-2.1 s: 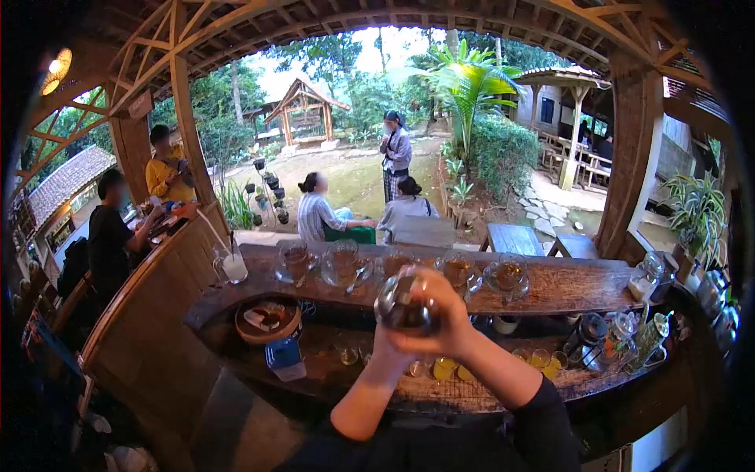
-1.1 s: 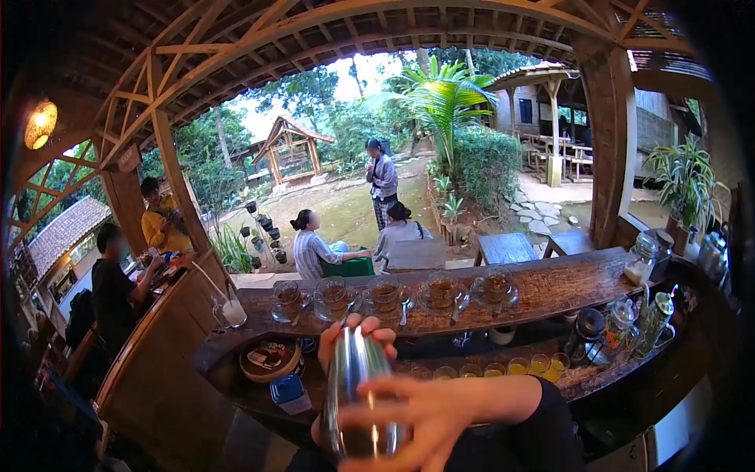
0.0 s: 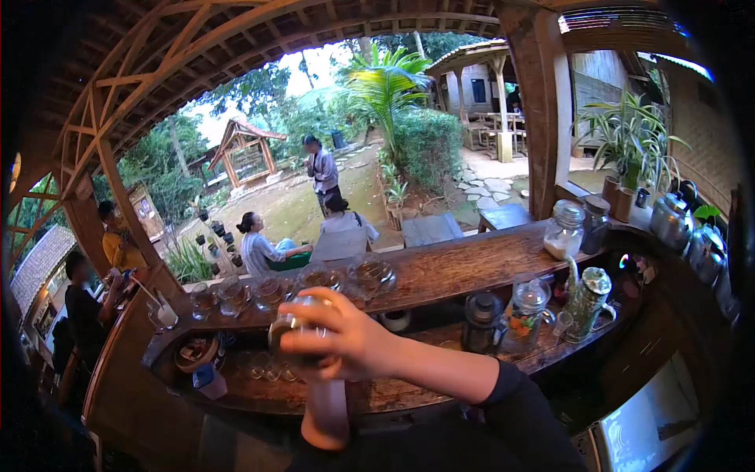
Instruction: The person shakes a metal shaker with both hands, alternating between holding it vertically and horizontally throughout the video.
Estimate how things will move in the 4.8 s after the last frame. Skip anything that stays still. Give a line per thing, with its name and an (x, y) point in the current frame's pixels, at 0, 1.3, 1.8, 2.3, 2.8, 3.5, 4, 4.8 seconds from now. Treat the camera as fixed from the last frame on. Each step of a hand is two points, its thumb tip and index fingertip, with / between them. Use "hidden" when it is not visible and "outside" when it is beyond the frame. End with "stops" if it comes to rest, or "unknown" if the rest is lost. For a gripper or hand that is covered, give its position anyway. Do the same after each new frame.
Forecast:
stainless steel cocktail shaker: (302, 334) (319, 346) (380, 332) (506, 396) (659, 378) (708, 327) (681, 236) (675, 256)
left hand: (297, 305)/(306, 303) (295, 313)/(305, 316) (354, 295)/(374, 293) (470, 279)/(505, 295) (628, 256)/(649, 276) (676, 193)/(686, 203) (618, 177)/(633, 189) (603, 185)/(621, 193)
right hand: (304, 380)/(279, 369) (335, 385)/(313, 371) (368, 362)/(382, 351) (536, 460)/(565, 367) (640, 435)/(715, 354) unknown

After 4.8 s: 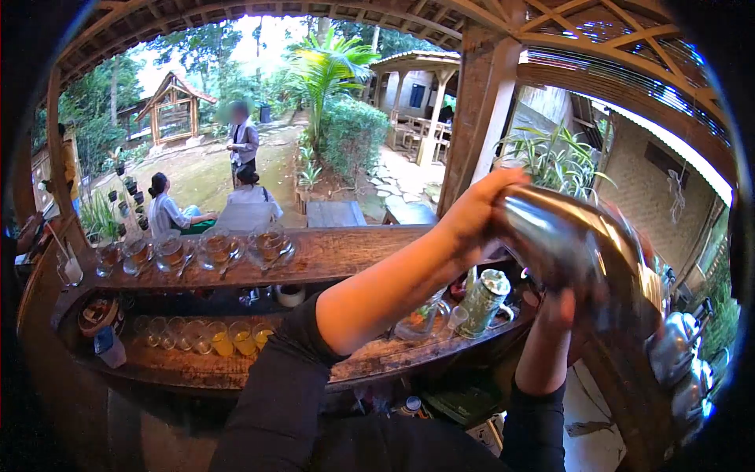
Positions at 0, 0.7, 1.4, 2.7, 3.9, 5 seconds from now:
stainless steel cocktail shaker: (578, 251) (376, 282) (247, 221) (115, 304) (106, 273) (296, 314)
left hand: (511, 180)/(528, 192) (338, 175)/(370, 182) (240, 233)/(260, 236) (117, 272)/(125, 264) (105, 261)/(116, 252) (266, 250)/(281, 251)
right hand: (557, 240)/(624, 224) (347, 355)/(463, 260) (207, 229)/(241, 189) (103, 307)/(87, 274) (97, 315)/(85, 276) (299, 356)/(321, 335)

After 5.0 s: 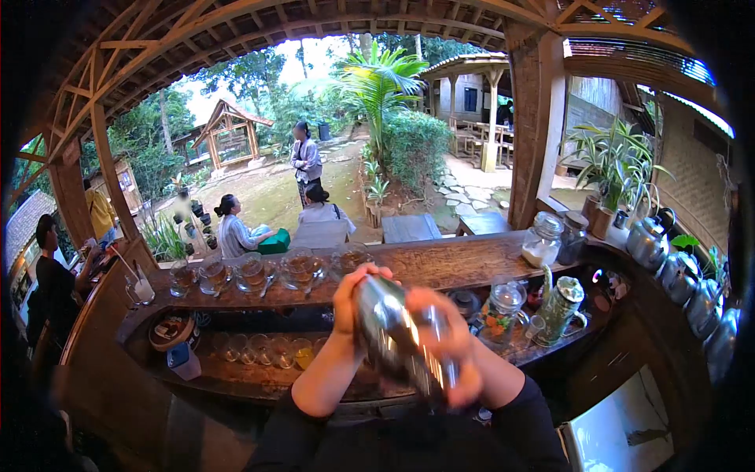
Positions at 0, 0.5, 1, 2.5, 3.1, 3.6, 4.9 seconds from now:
stainless steel cocktail shaker: (399, 334) (533, 269) (627, 277) (584, 225) (611, 225) (648, 287) (482, 276)
left hand: (362, 274)/(377, 274) (484, 258)/(502, 262) (572, 242)/(582, 250) (520, 180)/(549, 199) (537, 192)/(562, 196) (582, 178)/(603, 182) (410, 211)/(430, 210)
right hand: (405, 374)/(434, 354) (533, 315)/(579, 264) (628, 316)/(668, 264) (597, 233)/(640, 191) (625, 246)/(674, 189) (638, 299)/(709, 266) (450, 323)/(540, 278)

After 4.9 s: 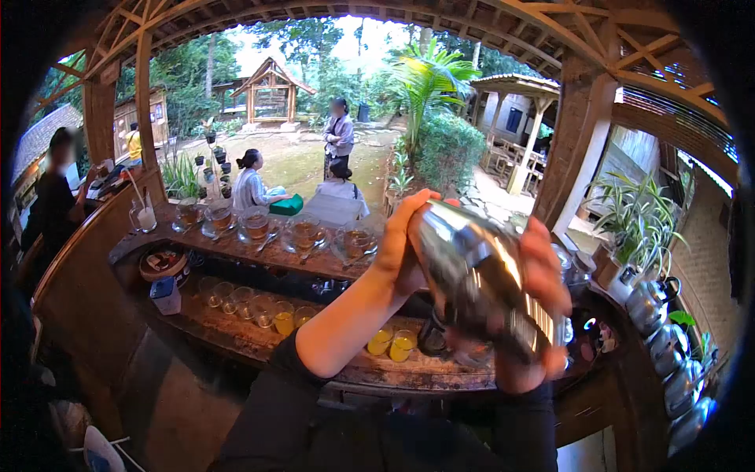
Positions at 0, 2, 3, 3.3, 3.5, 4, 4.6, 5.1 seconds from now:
stainless steel cocktail shaker: (478, 278) (191, 257) (205, 239) (196, 259) (227, 220) (231, 247) (198, 248) (275, 225)
left hand: (424, 198)/(444, 203) (189, 204)/(199, 204) (209, 219)/(222, 215) (196, 212)/(206, 210) (220, 227)/(237, 223) (221, 222)/(234, 220) (214, 211)/(225, 209) (272, 227)/(286, 230)
right hand: (433, 316)/(537, 290) (193, 268)/(181, 247) (193, 234)/(195, 223) (192, 259)/(184, 232) (200, 240)/(218, 200) (220, 241)/(229, 213) (186, 256)/(170, 235) (244, 241)/(260, 203)

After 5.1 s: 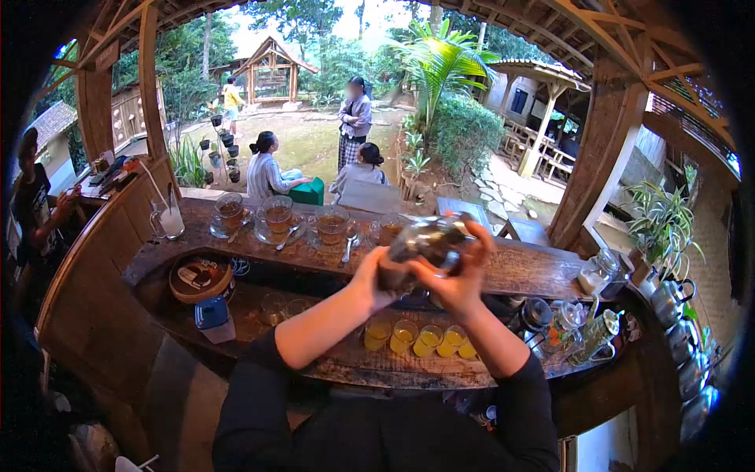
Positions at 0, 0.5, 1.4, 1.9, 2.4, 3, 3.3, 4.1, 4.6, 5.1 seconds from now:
stainless steel cocktail shaker: (427, 249) (558, 281) (651, 330) (681, 300) (683, 270) (690, 290) (674, 269) (669, 269) (663, 288) (608, 335)
left hand: (391, 242)/(409, 246) (495, 243)/(510, 255) (623, 233)/(630, 246) (661, 235)/(666, 242) (657, 238)/(663, 251) (661, 242)/(667, 247) (642, 238)/(647, 248) (634, 245)/(642, 253) (637, 249)/(643, 253) (590, 254)/(602, 260)
right hand: (411, 278)/(465, 238) (553, 297)/(603, 252) (690, 347)/(695, 301) (697, 309)/(693, 288) (697, 286)/(709, 265) (694, 294)/(709, 276) (674, 289)/(704, 272) (671, 282)/(701, 269) (659, 299)/(681, 272) (616, 327)/(630, 316)

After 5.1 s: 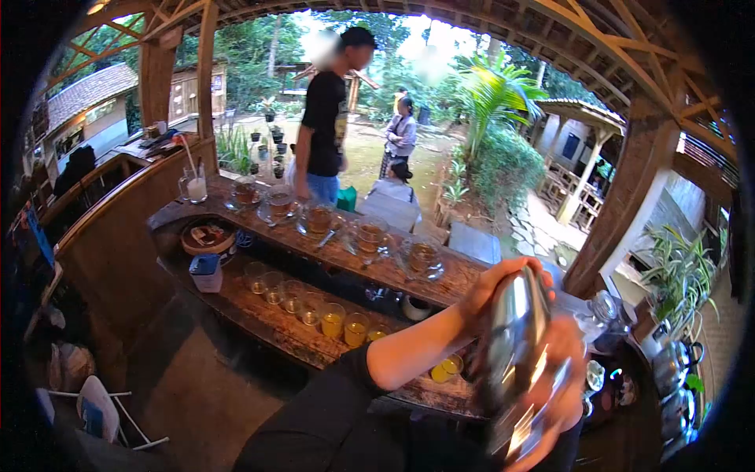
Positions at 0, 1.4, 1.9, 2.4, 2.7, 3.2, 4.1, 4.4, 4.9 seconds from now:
stainless steel cocktail shaker: (519, 360) (249, 256) (259, 242) (291, 206) (276, 240) (315, 210) (345, 221) (346, 252) (455, 258)
left hand: (519, 260)/(538, 270) (277, 200)/(293, 201) (278, 209)/(296, 210) (298, 219)/(316, 210) (293, 207)/(309, 199) (306, 207)/(325, 207) (326, 212)/(343, 212) (353, 213)/(367, 218) (440, 241)/(453, 254)
right hand: (521, 348)/(538, 334) (236, 301)/(209, 308) (243, 271)/(240, 236) (263, 232)/(280, 182) (259, 294)/(246, 294) (289, 251)/(294, 210) (322, 257)/(344, 205) (337, 290)/(350, 250) (407, 282)/(480, 271)

